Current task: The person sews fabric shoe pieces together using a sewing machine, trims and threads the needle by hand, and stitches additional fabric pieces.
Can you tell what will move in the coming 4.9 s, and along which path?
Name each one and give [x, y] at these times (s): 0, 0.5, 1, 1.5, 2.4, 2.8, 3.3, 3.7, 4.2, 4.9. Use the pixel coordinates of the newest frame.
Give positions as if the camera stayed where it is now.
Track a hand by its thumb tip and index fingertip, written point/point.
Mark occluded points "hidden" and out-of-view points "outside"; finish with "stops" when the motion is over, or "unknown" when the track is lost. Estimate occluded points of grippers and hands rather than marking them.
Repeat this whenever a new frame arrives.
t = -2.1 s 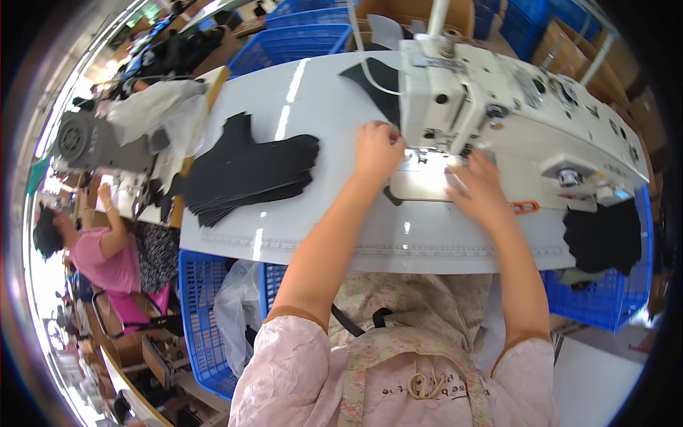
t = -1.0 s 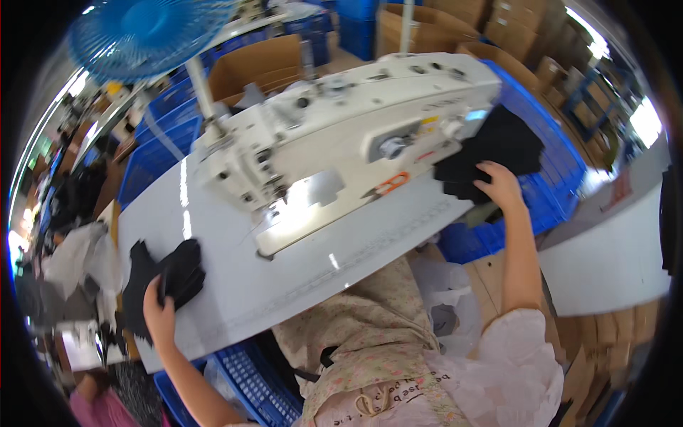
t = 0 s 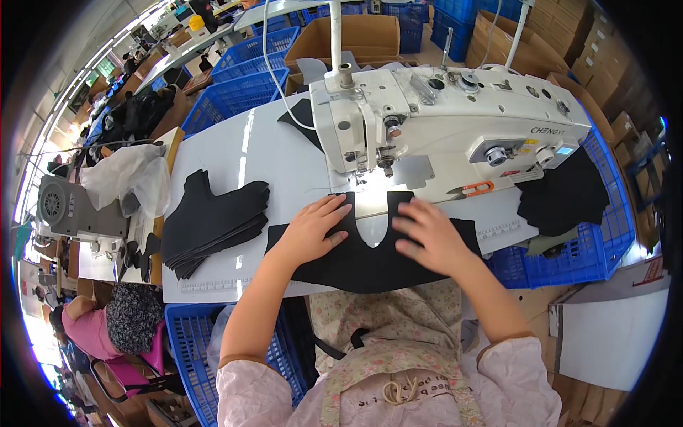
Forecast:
black fabric shoe piece: [320, 251] [329, 248] [328, 246] [331, 243] [324, 238] [324, 235] [324, 235] [321, 235] [324, 225] [321, 212]
black fabric shoe piece: [403, 251] [391, 243] [388, 240] [393, 236] [403, 229] [401, 228] [399, 227] [388, 227] [387, 222] [389, 209]
left hand: [343, 234]/[348, 208] [356, 229]/[361, 201] [357, 222]/[365, 197] [358, 219]/[365, 193] [359, 220]/[367, 198] [360, 219]/[368, 196] [360, 219]/[367, 196] [357, 220]/[359, 193] [357, 209]/[352, 184] [356, 207]/[347, 204]
right hand: [398, 247]/[400, 223] [379, 228]/[377, 198] [381, 223]/[378, 194] unknown

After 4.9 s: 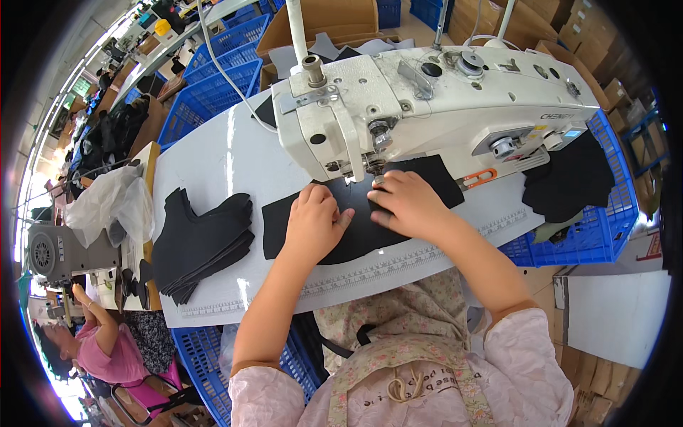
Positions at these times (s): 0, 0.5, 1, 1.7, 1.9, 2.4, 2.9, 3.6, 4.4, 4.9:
black fabric shoe piece: [309, 219] [293, 214] [293, 215] [292, 207] [293, 203] [292, 196] [295, 191] [294, 186] [290, 182] [288, 179]
black fabric shoe piece: [382, 210] [381, 197] [382, 199] [380, 200] [380, 198] [378, 196] [376, 203] [367, 203] stops
left hand: [346, 211]/[336, 208] [355, 252]/[362, 224] [343, 236]/[352, 217] [332, 233]/[346, 207] [332, 230]/[344, 206] [334, 226]/[341, 196] [325, 224]/[346, 208] [336, 211]/[347, 191] unknown
right hand: [377, 221]/[375, 198] [386, 233]/[371, 203] [386, 225]/[364, 208] [394, 208]/[371, 203] [395, 204]/[372, 199] [382, 208]/[362, 200] [389, 198]/[371, 197] [387, 196]/[373, 191] [373, 209]/[376, 184] [366, 199]/[384, 177]

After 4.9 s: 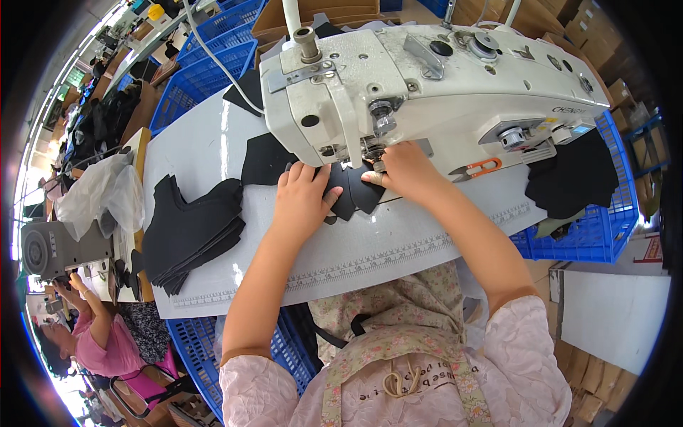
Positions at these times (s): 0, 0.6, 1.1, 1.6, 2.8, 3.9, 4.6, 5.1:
black fabric shoe piece: [282, 163] [278, 153] [272, 151] [268, 144] [259, 134] [260, 131] [256, 130] [257, 126]
black fabric shoe piece: [367, 186] [366, 182] [364, 177] [371, 166] hidden hidden hidden hidden
left hand: [336, 192]/[327, 165] [339, 198]/[331, 174] [337, 187]/[330, 169] [329, 194]/[338, 183] [331, 194]/[339, 181] [327, 188]/[338, 169] stops
right hand: [363, 185]/[383, 161] [368, 193]/[374, 169] [361, 179]/[383, 167] [386, 180]/[375, 178] [380, 183]/[358, 174] [378, 179]/[374, 177] stops

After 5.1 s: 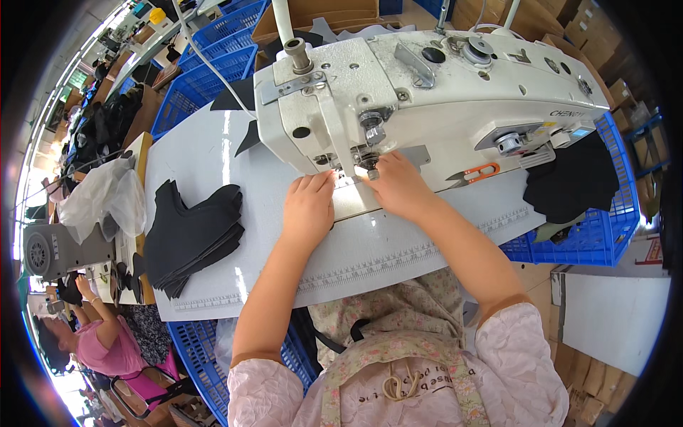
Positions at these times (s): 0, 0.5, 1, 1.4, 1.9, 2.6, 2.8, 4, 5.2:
black fabric shoe piece: [186, 225] [186, 225] [186, 225] [180, 229] [186, 220] [282, 257] [280, 252] [312, 238] [309, 230]
black fabric shoe piece: [573, 178] [573, 178] [573, 178] [573, 178] [578, 178] [457, 233] [399, 250] [382, 246] hidden
left hand: [326, 195]/[333, 177] [324, 192]/[331, 175] [320, 186]/[326, 176] [254, 210]/[250, 184] [192, 238]/[190, 215] [335, 280]/[343, 257] [322, 255]/[327, 232] [343, 225]/[349, 195] [343, 212]/[346, 185]
right hand: [375, 186]/[372, 184] [379, 185]/[376, 184] [373, 178]/[376, 175] [405, 211]/[402, 203] [559, 213]/[562, 188] [476, 272]/[481, 251] [390, 292]/[391, 269] [375, 222]/[365, 199] unknown

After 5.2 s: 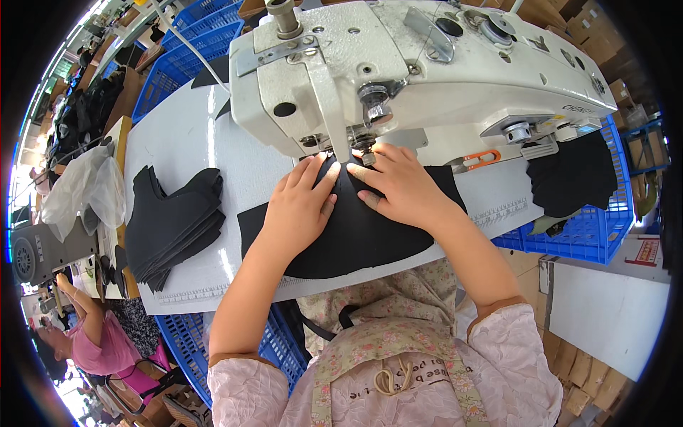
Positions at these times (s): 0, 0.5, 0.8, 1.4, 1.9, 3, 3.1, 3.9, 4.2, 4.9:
black fabric shoe piece: [296, 217] [293, 217] [295, 215] [295, 214] [296, 215] [290, 206] [290, 206] [285, 196] [281, 196] [274, 203]
black fabric shoe piece: hidden [368, 221] [387, 213] [386, 212] [387, 214] [371, 213] [370, 212] [373, 199] [365, 203] [383, 179]
left hand: [332, 196]/[336, 167] [329, 197]/[335, 168] [332, 195]/[338, 167] [330, 195]/[338, 168] [330, 195]/[337, 168] [324, 181]/[321, 155] [324, 179]/[321, 155] [315, 198]/[317, 202] [323, 195]/[315, 214] [342, 235]/[358, 206]

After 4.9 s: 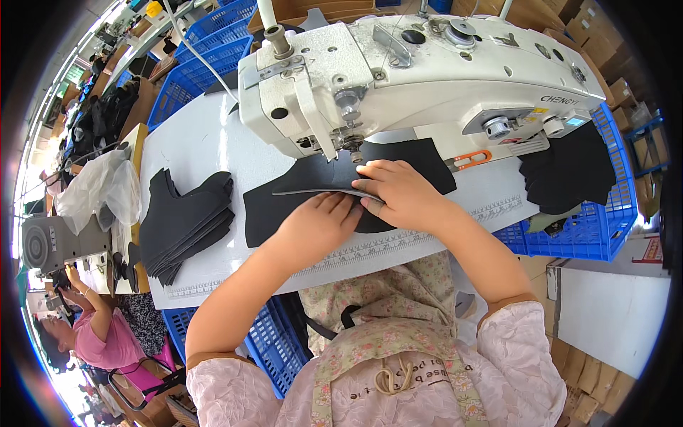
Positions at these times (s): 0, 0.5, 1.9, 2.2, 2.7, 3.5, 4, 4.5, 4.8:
black fabric shoe piece: [280, 203] [277, 195] [276, 173] [275, 170] [275, 165] [282, 164] stops
black fabric shoe piece: [374, 176] [366, 184] [361, 184] [358, 184] [354, 183] [357, 192] [354, 189] stops
left hand: [343, 233]/[357, 206] [322, 223]/[338, 202] [309, 212]/[328, 191] [306, 203]/[326, 184] [318, 194]/[326, 176] [331, 201]/[315, 171] [329, 193]/[314, 165] [331, 196]/[321, 173] [328, 201]/[323, 176]
right hand: [365, 202]/[359, 184] [382, 204]/[356, 190] [386, 185]/[354, 179] [379, 179]/[355, 174] [380, 175]/[354, 166] [363, 188]/[361, 160] [361, 181]/[359, 155] [361, 191]/[361, 167] [362, 194]/[365, 163]

